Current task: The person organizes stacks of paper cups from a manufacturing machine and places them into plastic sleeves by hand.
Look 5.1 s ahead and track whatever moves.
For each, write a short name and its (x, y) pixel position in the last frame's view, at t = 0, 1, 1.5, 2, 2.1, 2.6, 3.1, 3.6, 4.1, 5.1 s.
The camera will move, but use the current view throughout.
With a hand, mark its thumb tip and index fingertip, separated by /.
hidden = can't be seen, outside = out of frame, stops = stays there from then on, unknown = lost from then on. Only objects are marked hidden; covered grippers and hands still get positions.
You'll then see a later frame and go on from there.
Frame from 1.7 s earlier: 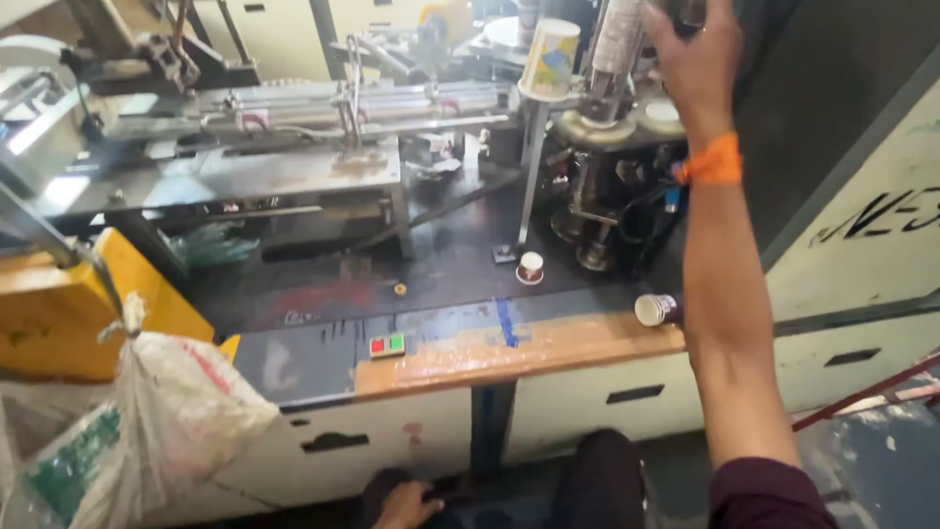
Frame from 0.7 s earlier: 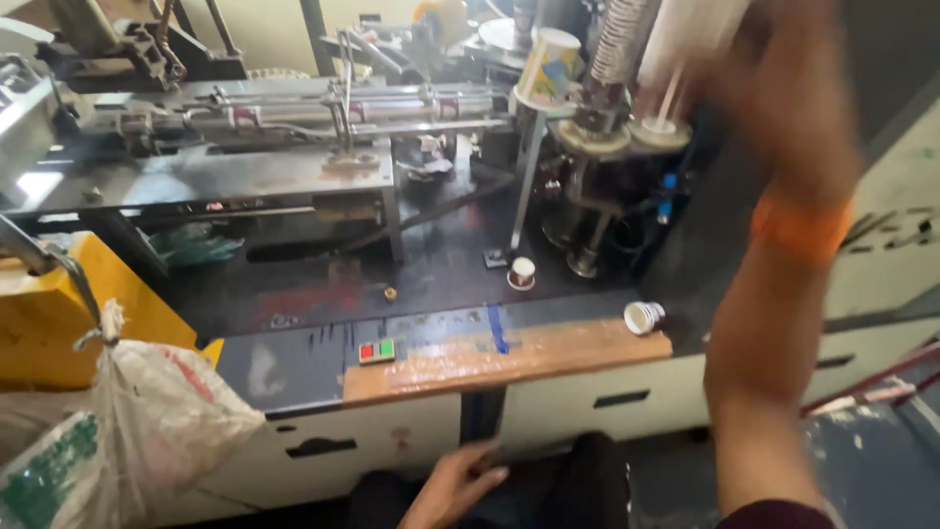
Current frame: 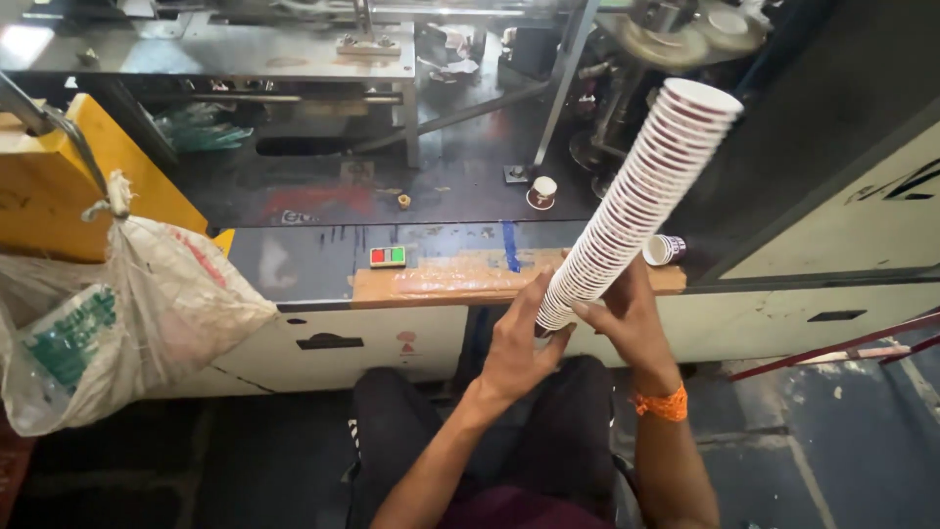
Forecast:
tall stack of paper cups: (634, 206) (540, 130) (572, 233) (552, 309) (541, 345) (501, 390) (520, 249) (563, 238) (575, 232) (594, 238)
short stack of purple paper cups: (664, 250) (664, 250) (664, 250) (664, 250) (664, 250) (664, 250) (664, 250) (670, 229) hidden hidden
left hand: (570, 327)/(544, 266) (512, 345)/(482, 302) (530, 328)/(498, 279) (521, 355)/(555, 362) (512, 373)/(554, 395) (499, 280)/(480, 235) (441, 262)/(416, 230) (492, 257)/(487, 218) (500, 251)/(503, 210) (466, 240)/(446, 211)
right hand: (572, 308)/(597, 240) (504, 185)/(534, 152) (511, 305)/(518, 258) (568, 216)/(592, 170) (551, 251)/(571, 205) (491, 386)/(483, 342) (586, 299)/(597, 251) (611, 257)/(610, 215) (610, 253)/(604, 212) (535, 257)/(526, 222)

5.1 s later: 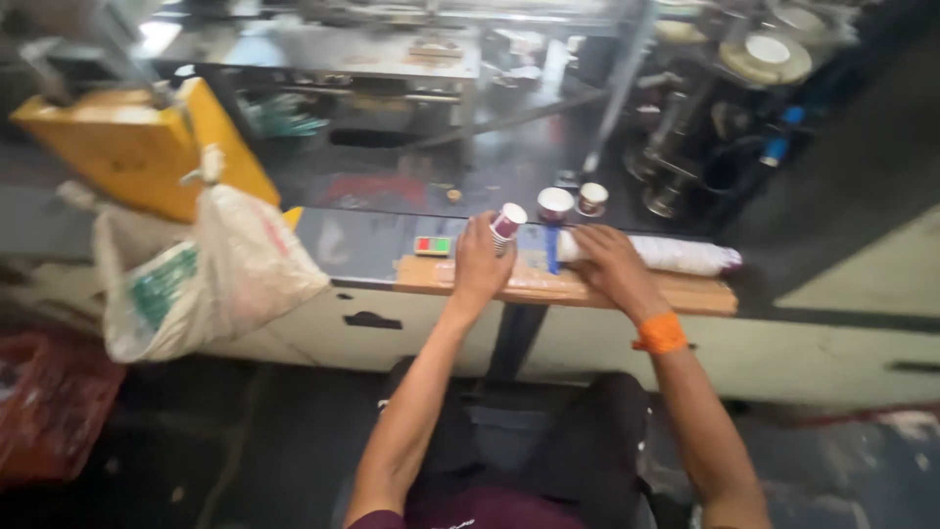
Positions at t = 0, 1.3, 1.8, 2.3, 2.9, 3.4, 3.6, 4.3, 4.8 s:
tall stack of paper cups: (646, 253) (643, 248) (643, 248) (643, 248) (643, 248) (643, 248) (643, 248) (643, 248) (584, 285)
clear plastic sleeve with green print: hidden (140, 273) (359, 308) (496, 344) (513, 360) (513, 378) (521, 383) (563, 328) (563, 331)
left hand: (513, 243)/(497, 214) (122, 264)/(118, 292) (356, 356)/(351, 324) (484, 328)/(483, 309) (497, 331)/(497, 336) (512, 373)/(503, 377) (503, 362)/(508, 385) (531, 318)/(548, 306) (526, 295)/(552, 282)
right hand: (582, 267)/(575, 231) (302, 320)/(302, 305) (362, 285)/(354, 267) (511, 358)/(509, 334) (522, 353)/(527, 364) (505, 388)/(527, 384) (551, 367)/(543, 384) (619, 285)/(627, 252) (597, 340)/(615, 284)

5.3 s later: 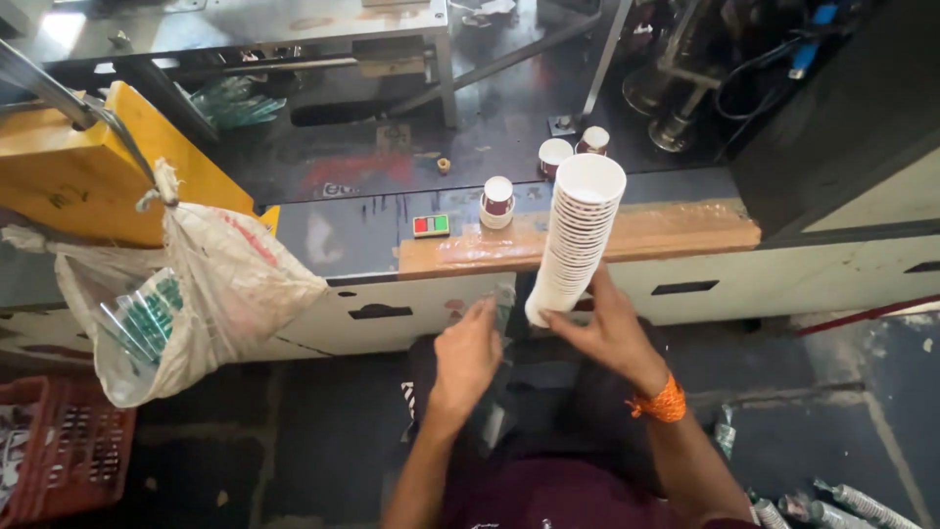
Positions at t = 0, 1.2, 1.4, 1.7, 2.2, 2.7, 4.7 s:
tall stack of paper cups: (576, 240) (553, 348) (549, 367) (556, 374) (557, 408) (579, 391) hidden
clear plastic sleeve with green print: (501, 345) (546, 354) (568, 330) (577, 353) (557, 387) (562, 371) hidden
left hand: (490, 330)/(495, 299) (538, 360)/(552, 306) (560, 357)/(543, 288) (559, 375)/(564, 362) (547, 349)/(549, 329) (520, 308)/(528, 311) (521, 202)/(497, 169)
right hand: (545, 316)/(568, 257) (533, 367)/(521, 332) (538, 336)/(544, 322) (592, 342)/(612, 325) (539, 295)/(539, 287) (541, 335)/(531, 313) outside

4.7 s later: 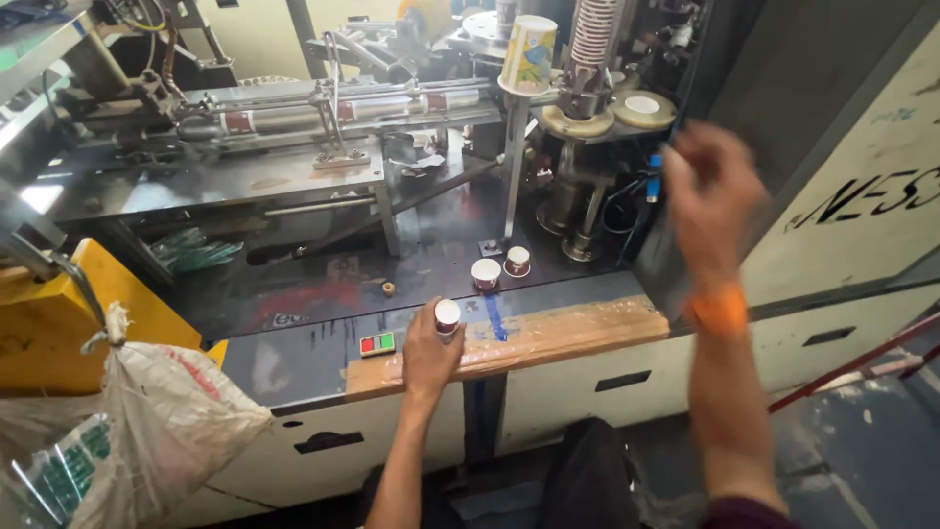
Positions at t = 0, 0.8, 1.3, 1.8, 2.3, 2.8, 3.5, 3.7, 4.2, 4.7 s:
tall stack of paper cups: (590, 41) (600, 178) (605, 249) (545, 337) (544, 306) (579, 318) (563, 320) (599, 316) stops
maroon and white paper cup: (517, 262) (517, 262) (517, 262) (517, 262) (517, 262) (517, 262) (517, 262) (517, 262) (517, 262) (493, 269)
purple paper cup: (485, 275) (485, 275) (485, 275) (485, 275) (485, 275) (485, 275) (485, 275) (485, 275) (520, 245) (494, 267)
left hand: (462, 327)/(437, 300) (451, 329)/(427, 299) (449, 325)/(418, 296) (446, 346)/(453, 311) (463, 334)/(453, 294) (531, 341)/(529, 306) (484, 356)/(474, 318) (456, 352)/(443, 320) stops

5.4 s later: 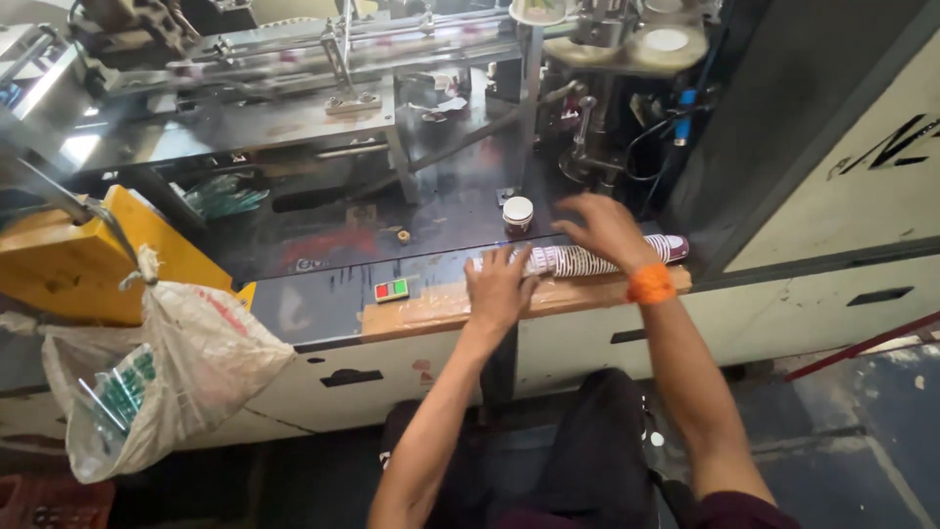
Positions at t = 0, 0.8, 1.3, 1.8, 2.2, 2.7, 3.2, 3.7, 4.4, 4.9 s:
clear plastic sleeve with green print: hidden hidden hidden hidden hidden (46, 419) (457, 412) (483, 414) (515, 407) (501, 395)
left hand: (535, 282)/(527, 246) (502, 258)/(496, 262) (513, 267)/(504, 263) (465, 263)/(459, 246) (293, 317)/(287, 303) (36, 422)/(21, 447) (468, 416)/(445, 394) (458, 376)/(459, 366) (506, 386)/(498, 385) (490, 373)/(489, 362)
right hand: (558, 226)/(561, 205) (609, 268)/(596, 229) (538, 281)/(532, 242) (543, 272)/(529, 243) (514, 318)/(513, 300) (507, 308)/(513, 299) (473, 401)/(455, 367) (491, 421)/(487, 366) (520, 393)/(513, 383) (505, 411)/(515, 418)

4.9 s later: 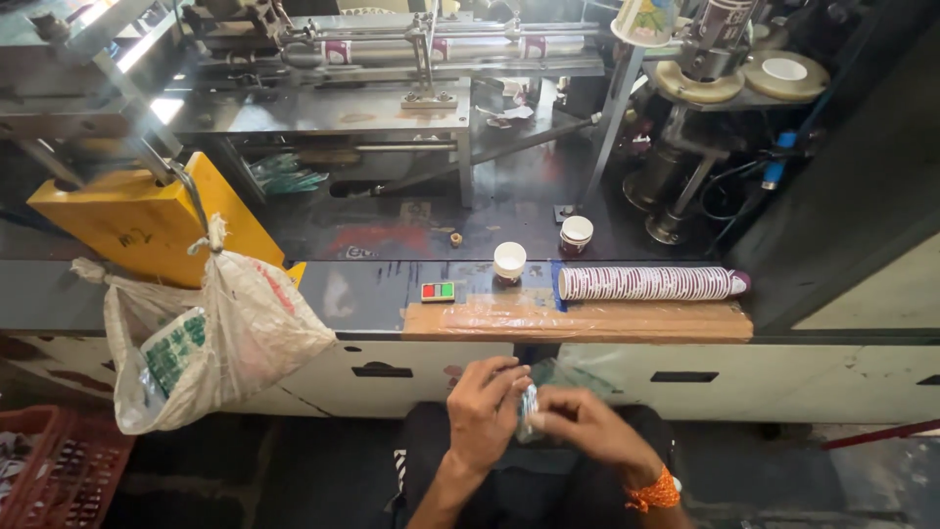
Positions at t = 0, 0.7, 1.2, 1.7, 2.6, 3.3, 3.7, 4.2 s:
clear plastic sleeve with green print: (532, 406) (556, 394) (540, 407) (515, 401) (569, 450) (560, 378) (573, 390) (544, 420)
left hand: (526, 383)/(526, 371) (538, 430)/(529, 428) (524, 391)/(526, 386) (484, 351)/(489, 356) (508, 396)/(525, 418) (543, 381)/(548, 366) (537, 396)/(568, 373) (524, 331)/(540, 329)
right hand: (533, 423)/(542, 431) (540, 438)/(543, 423) (537, 390)/(537, 384) (529, 427)/(532, 425) (620, 395)/(600, 419) (587, 410)/(560, 369) (589, 395)/(591, 371) (674, 330)/(673, 294)

